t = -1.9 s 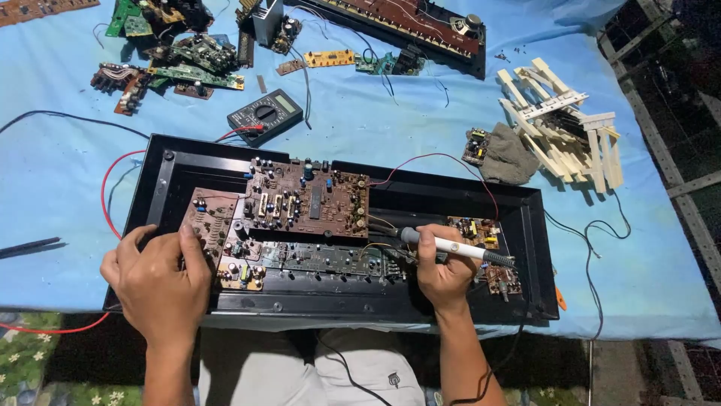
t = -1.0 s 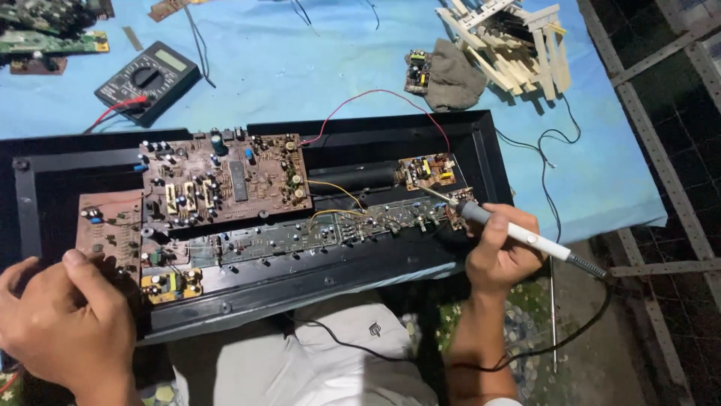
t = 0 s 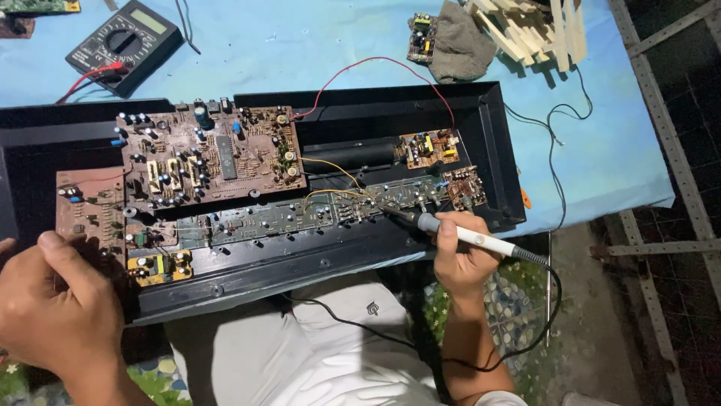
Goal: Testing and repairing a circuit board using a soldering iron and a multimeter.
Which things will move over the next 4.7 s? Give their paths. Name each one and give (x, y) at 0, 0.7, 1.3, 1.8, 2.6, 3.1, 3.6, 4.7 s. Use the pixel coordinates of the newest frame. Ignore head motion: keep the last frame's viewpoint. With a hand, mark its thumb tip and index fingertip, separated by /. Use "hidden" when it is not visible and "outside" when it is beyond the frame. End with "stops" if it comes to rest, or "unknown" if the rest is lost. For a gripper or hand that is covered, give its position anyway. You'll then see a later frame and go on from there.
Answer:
white and grey soldering iron: (462, 233) (455, 226) (454, 225) (452, 228) (450, 231) (450, 232) (448, 232) (444, 232)
left hand: (44, 236)/(69, 240) (44, 236)/(68, 242) (42, 239)/(71, 248) (41, 241)/(70, 253) (44, 241)/(72, 258) (45, 241)/(73, 248) (44, 243)/(72, 249) (42, 245)/(76, 253)
right hand: (443, 224)/(441, 217) (439, 216)/(435, 211) (440, 214)/(436, 211) (436, 218)/(432, 213) (434, 221)/(431, 216) (432, 221)/(431, 216) (430, 222)/(429, 216) (427, 221)/(425, 215)

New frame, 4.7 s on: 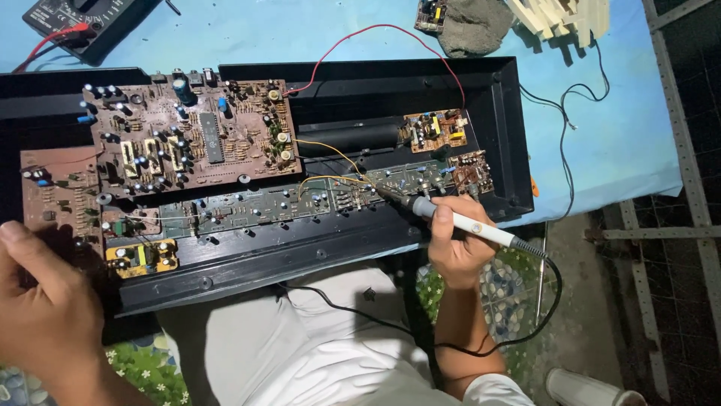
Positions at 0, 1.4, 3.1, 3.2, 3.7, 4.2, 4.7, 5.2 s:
white and grey soldering iron: (457, 221) (457, 223) (540, 252) (532, 258) (321, 401) outside outside outside
left hand: (6, 229)/(50, 233) (9, 242)/(53, 253) (26, 242)/(49, 245) (38, 207)/(67, 213) (62, 275)/(93, 250) (109, 379)/(144, 367) (49, 354)/(31, 349) (29, 398)/outside
right hand: (440, 207)/(438, 201) (437, 211)/(436, 203) (512, 246)/(515, 235) (513, 263)/(517, 252) (318, 372)/(318, 363) (220, 392)/(198, 386) (188, 399)/(146, 398) outside/(198, 363)

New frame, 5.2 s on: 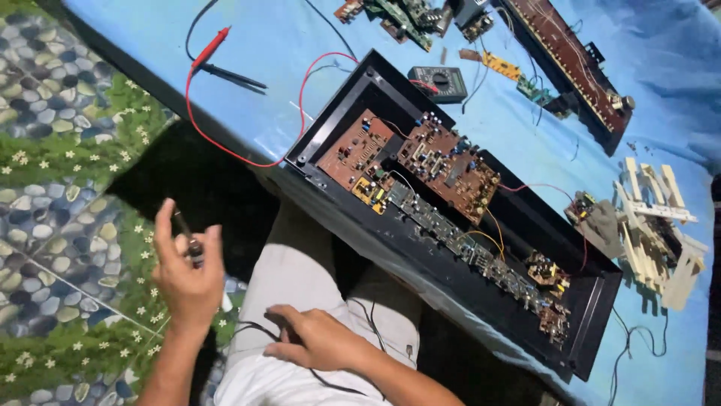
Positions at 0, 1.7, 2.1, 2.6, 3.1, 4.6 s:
white and grey soldering iron: (203, 262) hidden hidden (163, 2) stops
red multimeter probe: (211, 48) (211, 48) (211, 48) (211, 48) (249, 77) (383, 211)
black multimeter probe: (234, 77) (234, 77) (234, 77) (234, 77) (252, 66) (376, 210)
left hand: (210, 232)/(164, 203) outside (146, 3)/(133, 8) (241, 63)/(223, 54) (246, 79)/(234, 79) (387, 279)/(379, 233)
right hand: (270, 353)/(271, 313) (358, 320)/(355, 308) (357, 316)/(356, 304) (357, 318)/(356, 308) (363, 319)/(362, 306) (374, 233)/(378, 210)

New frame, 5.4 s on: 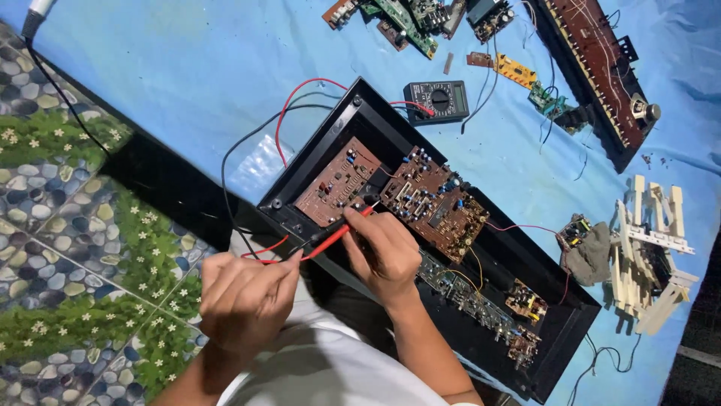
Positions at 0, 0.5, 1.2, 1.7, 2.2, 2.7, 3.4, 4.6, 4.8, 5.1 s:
red multimeter probe: (340, 232) (334, 226) (327, 233) (336, 233) (345, 248) (348, 235) (408, 118) (384, 117) stops
black multimeter probe: (329, 230) (323, 229) (312, 235) (315, 232) (321, 239) (250, 252) (234, 100) (336, 110) stops
left hand: (290, 256)/(286, 270) (309, 278)/(292, 300) (289, 266)/(290, 258) (300, 266)/(298, 250) (309, 278)/(309, 224) (274, 240)/(280, 243) (197, 70)/(237, 98) (347, 92)/(343, 121) stops
right hand: (345, 229)/(348, 211) (337, 219)/(340, 209) (325, 229)/(328, 221) (336, 229)/(343, 222) (337, 241)/(343, 231) (340, 227)/(351, 219) (404, 135)/(403, 133) (381, 121)/(382, 121) stops

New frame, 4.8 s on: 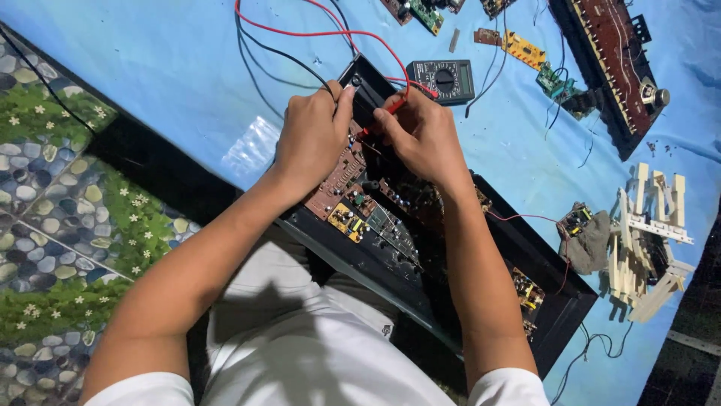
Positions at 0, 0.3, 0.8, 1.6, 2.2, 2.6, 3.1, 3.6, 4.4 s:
left hand: (348, 86)/(341, 119) (351, 85)/(341, 118) (350, 83)/(342, 119) (352, 90)/(343, 113) (355, 89)/(344, 106) (359, 84)/(345, 114) (359, 95)/(344, 120) (342, 117)/(345, 96) (355, 108)/(346, 118)

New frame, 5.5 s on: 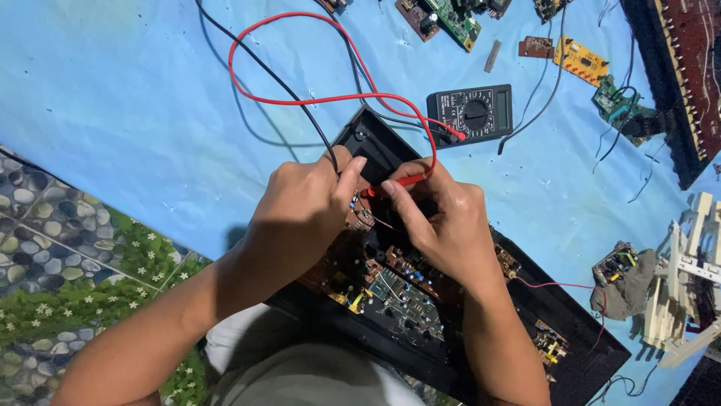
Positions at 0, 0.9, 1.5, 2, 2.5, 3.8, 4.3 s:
black multimeter probe: (338, 176) (339, 177) (334, 180) (318, 190) (318, 184) (320, 173) (314, 174)
left hand: (362, 163)/(345, 174) (358, 175)/(342, 189) (356, 173)/(335, 202) (343, 179)/(329, 200) (340, 173)/(329, 198) (342, 155)/(341, 185) (337, 157)/(336, 187)

